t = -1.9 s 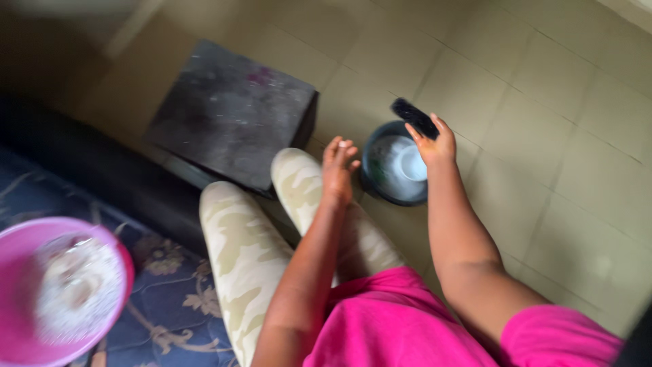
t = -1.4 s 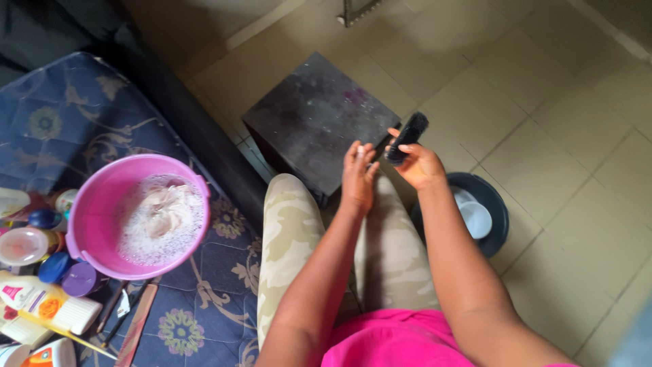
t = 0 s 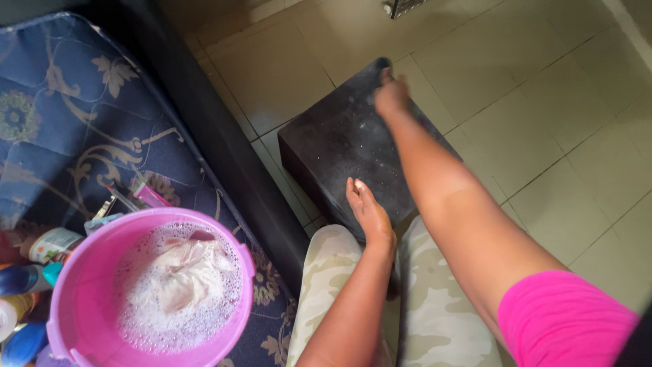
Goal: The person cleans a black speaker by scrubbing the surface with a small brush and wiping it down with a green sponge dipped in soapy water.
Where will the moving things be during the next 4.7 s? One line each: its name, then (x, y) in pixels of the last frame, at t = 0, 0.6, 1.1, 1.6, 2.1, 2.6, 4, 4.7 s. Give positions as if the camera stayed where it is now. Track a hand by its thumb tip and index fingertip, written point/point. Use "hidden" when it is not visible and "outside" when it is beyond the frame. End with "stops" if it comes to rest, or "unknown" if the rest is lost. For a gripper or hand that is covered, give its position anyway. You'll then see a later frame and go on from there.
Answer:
small black scrubbing brush: (384, 74) (391, 71) (398, 108) (424, 129) (400, 154) (330, 184) (425, 163) (449, 154)
black box speaker: (365, 149) (365, 149) (365, 149) (365, 149) (365, 149) (365, 149) (362, 162) (409, 146)
left hand: (358, 184)/(350, 179) (358, 183)/(351, 180) (362, 185)/(347, 179) (365, 188)/(347, 182) (367, 191)/(345, 184) (370, 191)/(344, 181) (346, 205)/(327, 221) (415, 217)/(405, 217)
right hand: (375, 76)/(384, 74) (389, 82)/(397, 65) (382, 115)/(389, 106) (419, 140)/(423, 131) (396, 168)/(405, 166) (341, 197)/(331, 180) (428, 180)/(425, 161) (448, 170)/(453, 145)

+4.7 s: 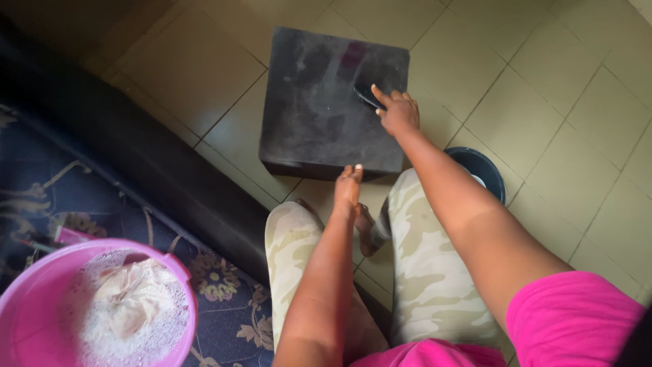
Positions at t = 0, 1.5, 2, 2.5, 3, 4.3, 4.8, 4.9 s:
small black scrubbing brush: (371, 96) (370, 138) (312, 112) (297, 70) (339, 32) hidden (304, 100) (282, 121)
left hand: (359, 165)/(353, 169) (361, 174)/(352, 156) (353, 159)/(335, 143) (359, 163)/(341, 155) (359, 158)/(344, 147) (314, 112)/(306, 108) (255, 110)/(255, 108) (253, 109)/(250, 108)
right hand: (375, 112)/(371, 86) (383, 150)/(373, 134) (326, 127)/(318, 112) (302, 88)/(302, 79) (334, 49)/(349, 48) (318, 135)/(315, 125) (313, 116)/(318, 107) (304, 136)/(290, 124)

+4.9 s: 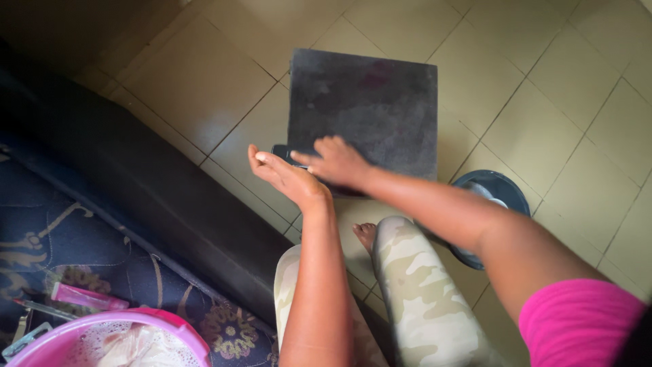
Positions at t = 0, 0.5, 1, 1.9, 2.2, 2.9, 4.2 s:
small black scrubbing brush: (290, 156) (315, 111) (324, 52) (400, 189) (395, 205) (455, 189) (465, 142)
black box speaker: (364, 122) (364, 122) (364, 122) (364, 122) (364, 122) (376, 152) (385, 167)
left hand: (261, 158)/(256, 149) (253, 170)/(258, 161) (248, 169)/(256, 159) (360, 225)/(351, 207) (340, 212)/(310, 192) (319, 217)/(298, 210) (366, 242)/(358, 258)
right hand: (315, 172)/(299, 159) (320, 128)/(331, 119) (330, 66)/(328, 46) (406, 199)/(417, 190) (401, 221)/(399, 206) (453, 205)/(459, 186) (468, 153)/(465, 159)

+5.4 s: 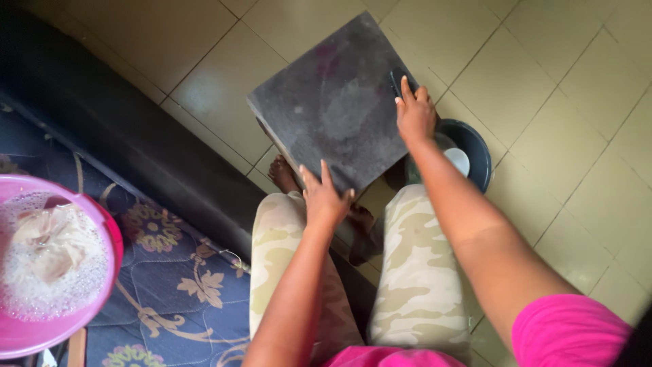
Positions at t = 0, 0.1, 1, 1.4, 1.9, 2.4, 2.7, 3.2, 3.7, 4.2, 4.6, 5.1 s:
small black scrubbing brush: (399, 86) (371, 97) (334, 30) (253, 93) (289, 118) (325, 143) (346, 158) (332, 142) (444, 129) (475, 201) (393, 148) (312, 20)
left hand: (353, 193)/(320, 162) (345, 160)/(303, 143) (283, 151)/(286, 148) (250, 159)/(256, 154) (233, 165)/(232, 152) (247, 159)/(251, 148) (272, 151)/(281, 145) (275, 153)/(277, 148) (284, 155)/(283, 143) (314, 188)/(327, 174) (293, 145)/(293, 139) (278, 128)/(276, 125)
right hand: (394, 103)/(402, 79) (368, 108)/(381, 100) (325, 47)/(326, 21) (262, 98)/(252, 95) (280, 114)/(283, 113) (345, 215)/(336, 209) (357, 169)/(364, 154) (341, 159)/(341, 142) (459, 125)/(441, 127) (492, 210)/(474, 190) (382, 157)/(396, 131) (306, 19)/(316, 3)

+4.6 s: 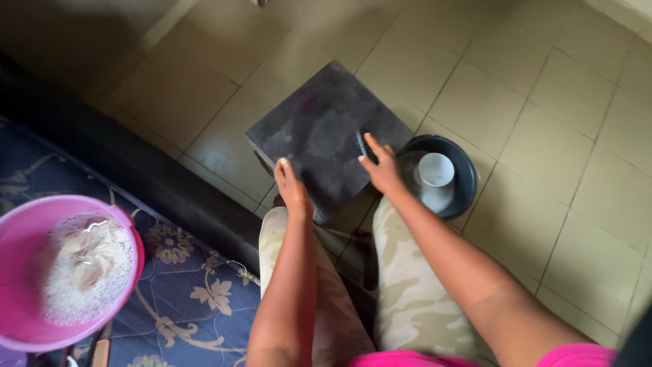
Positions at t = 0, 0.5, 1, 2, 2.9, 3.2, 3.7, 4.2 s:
small black scrubbing brush: (368, 148) (285, 65) (285, 129) (231, 78) (228, 84) (332, 164) (298, 54) (298, 54)
left hand: (282, 161)/(282, 158) (267, 149)/(267, 149) (261, 145)/(261, 144) (232, 160)/(236, 158) (261, 144)/(254, 147) (321, 161)/(305, 144) (315, 164)/(299, 145) (316, 161)/(290, 142)
right hand: (361, 158)/(367, 133) (280, 65)/(286, 51) (286, 143)/(281, 120) (231, 86)/(233, 70) (231, 95)/(225, 76) (326, 169)/(325, 148) (299, 62)/(304, 47) (296, 64)/(297, 46)

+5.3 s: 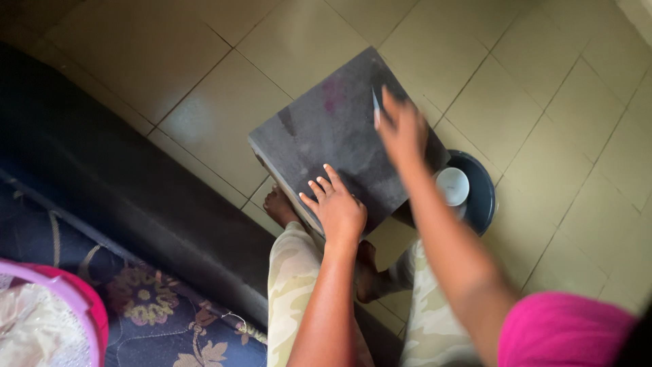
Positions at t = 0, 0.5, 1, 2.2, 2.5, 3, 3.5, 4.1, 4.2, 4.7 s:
small black scrubbing brush: (380, 104) (399, 14) (381, 162) (397, 182) (399, 174) (320, 231) (487, 161) (451, 245) (442, 244) (414, 219)
left hand: (350, 202)/(321, 168) (354, 201)/(324, 168) (348, 205)/(324, 171) (271, 185)/(253, 177) (251, 195)/(242, 186) (255, 198)/(249, 186) (288, 184)/(285, 173) (434, 217)/(423, 200) (431, 216)/(419, 202) (422, 209)/(413, 202)
right hand: (378, 121)/(387, 97) (389, 22)/(400, 8) (375, 177)/(379, 160) (407, 191)/(400, 177) (397, 189)/(411, 186) (319, 241)/(315, 218) (484, 151)/(486, 150) (464, 242)/(449, 235) (453, 240)/(440, 234) (426, 225)/(419, 221)

